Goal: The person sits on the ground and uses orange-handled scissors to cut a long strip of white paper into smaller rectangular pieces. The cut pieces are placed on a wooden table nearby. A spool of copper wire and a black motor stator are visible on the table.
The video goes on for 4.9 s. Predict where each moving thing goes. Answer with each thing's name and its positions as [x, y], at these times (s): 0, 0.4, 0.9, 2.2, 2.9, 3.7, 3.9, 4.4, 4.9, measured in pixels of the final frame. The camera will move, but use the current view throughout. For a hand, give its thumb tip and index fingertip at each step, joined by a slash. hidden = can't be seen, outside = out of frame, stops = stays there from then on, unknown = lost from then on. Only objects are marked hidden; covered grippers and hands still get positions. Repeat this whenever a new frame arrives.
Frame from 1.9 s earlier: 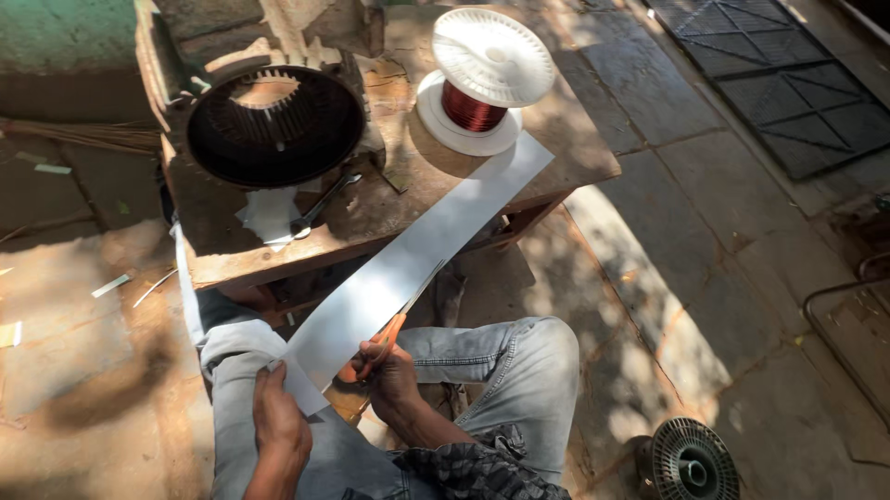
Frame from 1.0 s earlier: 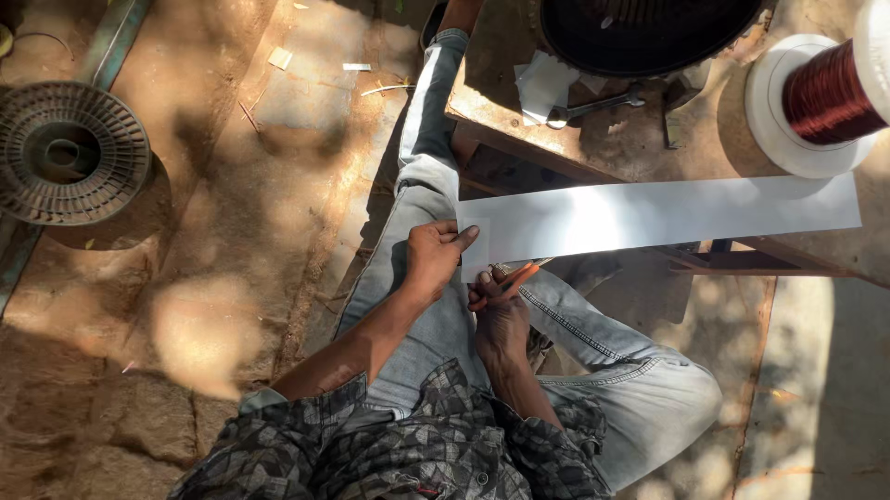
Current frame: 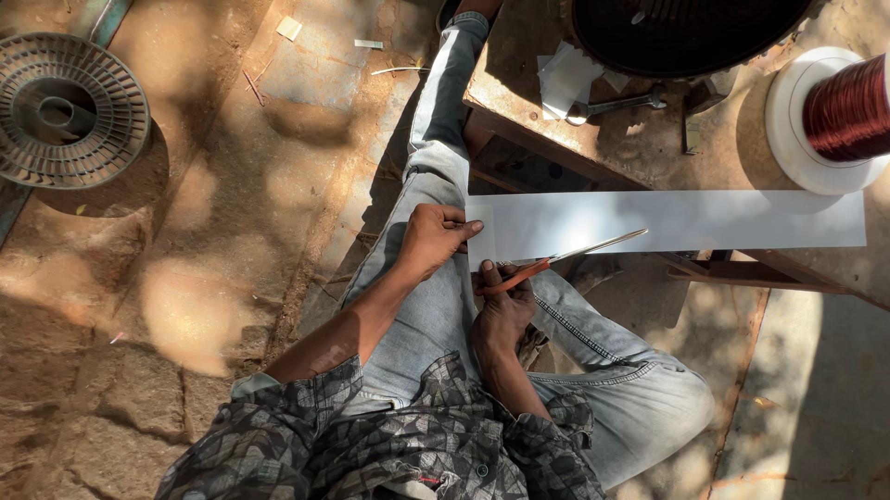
orange-handled scissors: [540, 265] [539, 265] [537, 264] [500, 313] [500, 310] [499, 304] [497, 303] [499, 293] [499, 291]
small white paper rectangle: [481, 243] [482, 244] [482, 243] [481, 242] [483, 245] [483, 245] [481, 245] [482, 244] [443, 211]
left hand: [479, 223]/[478, 221] [479, 225]/[476, 226] [480, 224]/[476, 226] [480, 223]/[478, 226] [481, 226]/[479, 225] [481, 228]/[478, 229] [481, 226]/[478, 227] [478, 226]/[478, 228] [481, 222]/[463, 205]
right hand: [489, 265]/[498, 267] [488, 267]/[499, 269] [487, 266]/[499, 270] [487, 338]/[495, 364] [488, 338]/[493, 360] [486, 332]/[493, 355] [482, 330]/[494, 358] [480, 320]/[487, 340] [484, 318]/[485, 333]

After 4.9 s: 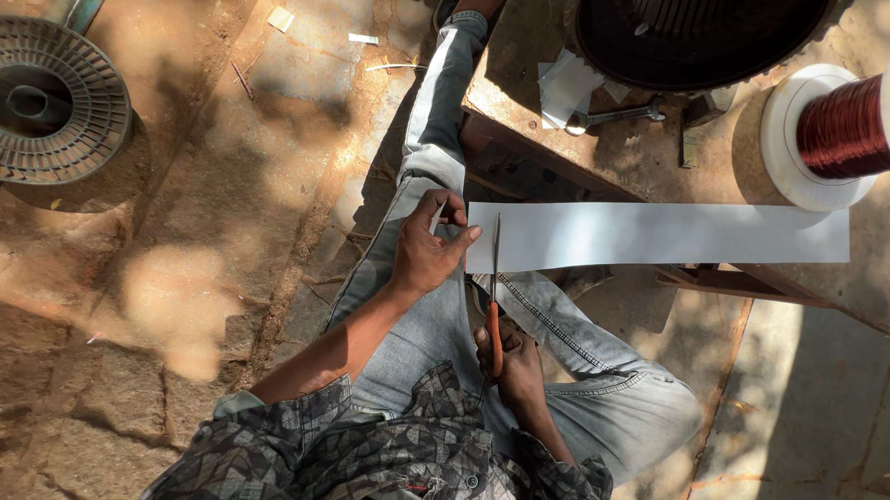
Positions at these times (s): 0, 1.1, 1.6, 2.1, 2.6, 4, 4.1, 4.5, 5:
orange-handled scissors: [494, 300] [493, 290] [493, 285] [496, 280] [495, 278] [575, 286] [597, 294] [636, 272] [608, 270]
long white paper strip: [658, 233] [655, 234] [656, 237] [658, 236] [659, 231] [690, 230] [690, 230] [703, 234] [705, 243]
small white paper rectangle: [439, 219] [443, 231] [444, 232] [446, 234] [446, 235] [448, 218] [455, 189] [467, 155] [483, 113]
small white paper rectangle: hidden hidden hidden hidden hidden [484, 235] [487, 211] [562, 96] [570, 96]
left hand: [478, 232]/[460, 214] [478, 247]/[471, 212] [477, 248]/[467, 211] [480, 251]/[475, 217] [479, 251]/[475, 219] [478, 230]/[481, 201] [481, 207]/[483, 172] [544, 75]/[539, 69] [484, 88]/[505, 116]
right hand: [478, 328]/[478, 343] [476, 317]/[482, 341] [477, 312]/[486, 341] [477, 304]/[483, 327] [478, 301]/[481, 322] [558, 289]/[537, 294] [594, 283]/[571, 273] [637, 266]/[618, 252] [596, 251]/[591, 250]

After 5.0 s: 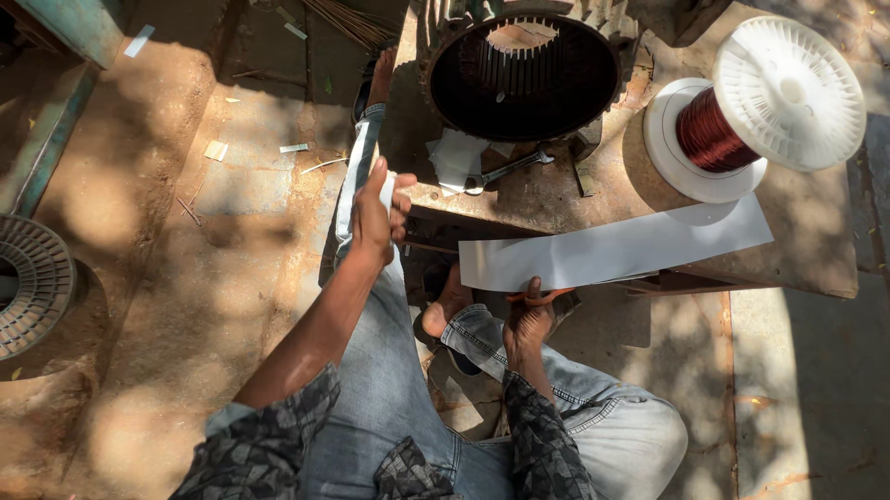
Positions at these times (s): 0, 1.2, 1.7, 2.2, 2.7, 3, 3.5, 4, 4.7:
orange-handled scissors: [553, 294] [483, 321] [477, 318] [476, 319] [479, 318] [481, 330] [456, 381] [446, 358] [445, 350]
long white paper strip: [619, 250] [565, 269] [561, 270] [560, 271] [563, 271] [563, 272] [561, 263] [552, 258] [551, 257]
small white paper rectangle: [387, 192] [428, 306] [429, 305] [428, 303] [429, 301] [428, 302] [420, 290] stops
left hand: [380, 172]/[408, 189] [422, 289]/[421, 288] [423, 289]/[422, 289] [423, 288]/[421, 287] [423, 288]/[421, 289] [422, 285]/[419, 287] [414, 273]/[411, 274] stops
right hand: [536, 281]/[534, 280] [439, 329]/[448, 329] [438, 330]/[446, 328] [438, 330]/[444, 330] [439, 330]/[445, 329] [455, 346]/[450, 352] [453, 408]/[459, 422] [436, 381]/[449, 402] [435, 377]/[450, 401]

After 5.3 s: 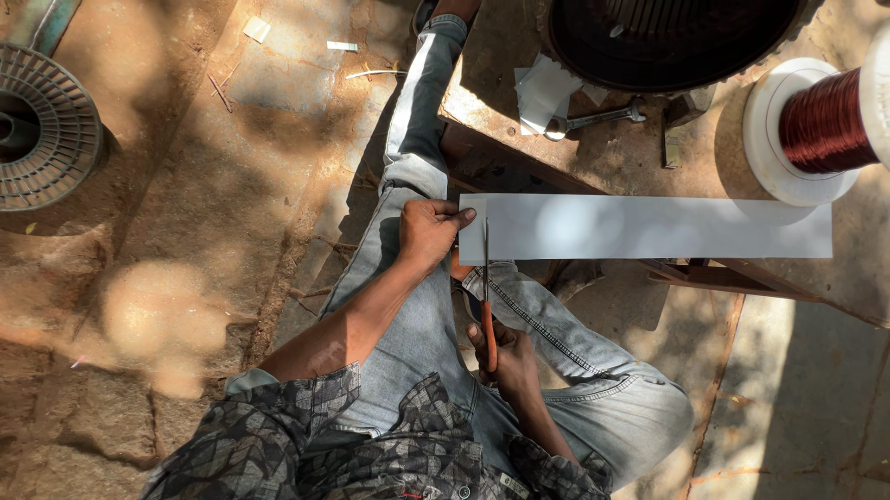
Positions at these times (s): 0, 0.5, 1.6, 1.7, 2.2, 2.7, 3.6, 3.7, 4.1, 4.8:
orange-handled scissors: [487, 300] [486, 290] [487, 288] [486, 288] [488, 284] [489, 279] [490, 268] [492, 269] [496, 266] [579, 284]
long white paper strip: [647, 228] [643, 228] [648, 227] [647, 226] [647, 231] [649, 231] [651, 228] [651, 227] [653, 227] [697, 245]
small white paper rectangle: [473, 233] [472, 235] [446, 218] [447, 220] [448, 223] [448, 225] [451, 227] [452, 228] [456, 233] [454, 221]
left hand: [472, 213]/[467, 213] [470, 216]/[467, 215] [475, 229]/[466, 198] [479, 236]/[480, 213] [480, 241]/[479, 213] [481, 244]/[480, 216] [482, 248]/[481, 220] [483, 250]/[482, 222] [485, 254]/[483, 226] [482, 245]/[473, 188]
right hand: [469, 326]/[476, 346] [467, 316]/[480, 345] [469, 314]/[477, 339] [469, 314]/[477, 340] [470, 310]/[478, 334] [471, 306]/[476, 327] [473, 292]/[480, 318] [475, 289]/[480, 313] [477, 286]/[480, 310] [560, 280]/[542, 288]

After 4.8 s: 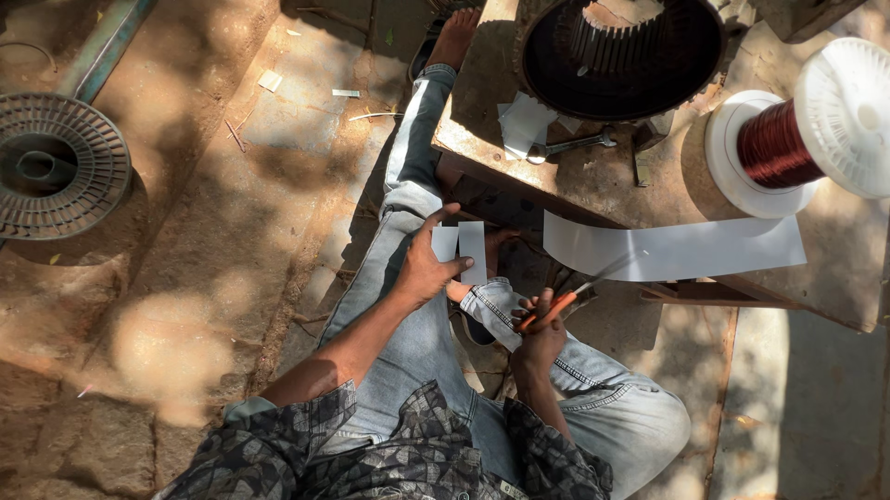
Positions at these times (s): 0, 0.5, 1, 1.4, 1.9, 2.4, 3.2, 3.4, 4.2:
orange-handled scissors: [567, 297] [649, 310] [600, 292] [579, 290] [539, 299] [541, 300] [523, 283] stops
long white paper strip: [672, 253] [677, 258] [670, 256] [653, 255] [635, 250] [632, 249] [623, 242] stops
small white paper rectangle: [444, 243] [455, 191] [493, 77] [458, 239] [481, 285] [490, 275] [477, 257] stops
small white paper rectangle: [473, 251] [485, 210] [522, 122] [524, 125] hidden hidden hidden hidden hidden
left hand: [471, 264]/[460, 212] [481, 206]/[480, 192] [500, 98]/[486, 99] [462, 208]/[468, 216] [489, 259]/[476, 228] [486, 256]/[481, 254] [473, 240]/[468, 237] stops
right hand: [548, 295]/[533, 304] [659, 307]/[653, 288] [601, 281]/[599, 270] [554, 276]/[558, 272] [504, 298]/[507, 294] [503, 297]/[506, 299] [487, 286]/[490, 285] stops

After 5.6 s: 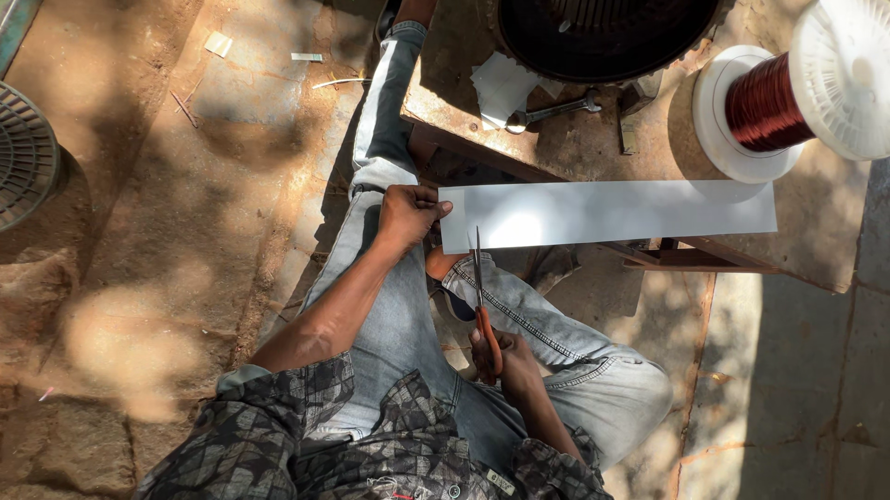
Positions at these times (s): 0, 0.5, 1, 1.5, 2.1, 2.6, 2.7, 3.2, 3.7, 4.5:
orange-handled scissors: [481, 308] [474, 291] [473, 291] [472, 284] [469, 278] [470, 275] [470, 274] [471, 273] [472, 270] [471, 260]
small white paper rectangle: [453, 224] [453, 224] [453, 224] [453, 225] [452, 224] [405, 195] [415, 201] [421, 208] stops
left hand: [448, 205]/[443, 201] [447, 205]/[442, 200] [447, 205]/[442, 201] [447, 206]/[441, 202] [447, 205]/[443, 205] [432, 189]/[422, 196] [451, 212]/[433, 204] [453, 221]/[447, 195] stops
right hand: [474, 329]/[478, 357] [461, 317]/[470, 340] [460, 317]/[466, 340] [455, 310]/[468, 336] [454, 302]/[462, 325] [453, 301]/[459, 323] [455, 301]/[458, 321] [458, 299]/[463, 318] [458, 296]/[467, 318] [456, 285]/[471, 309]

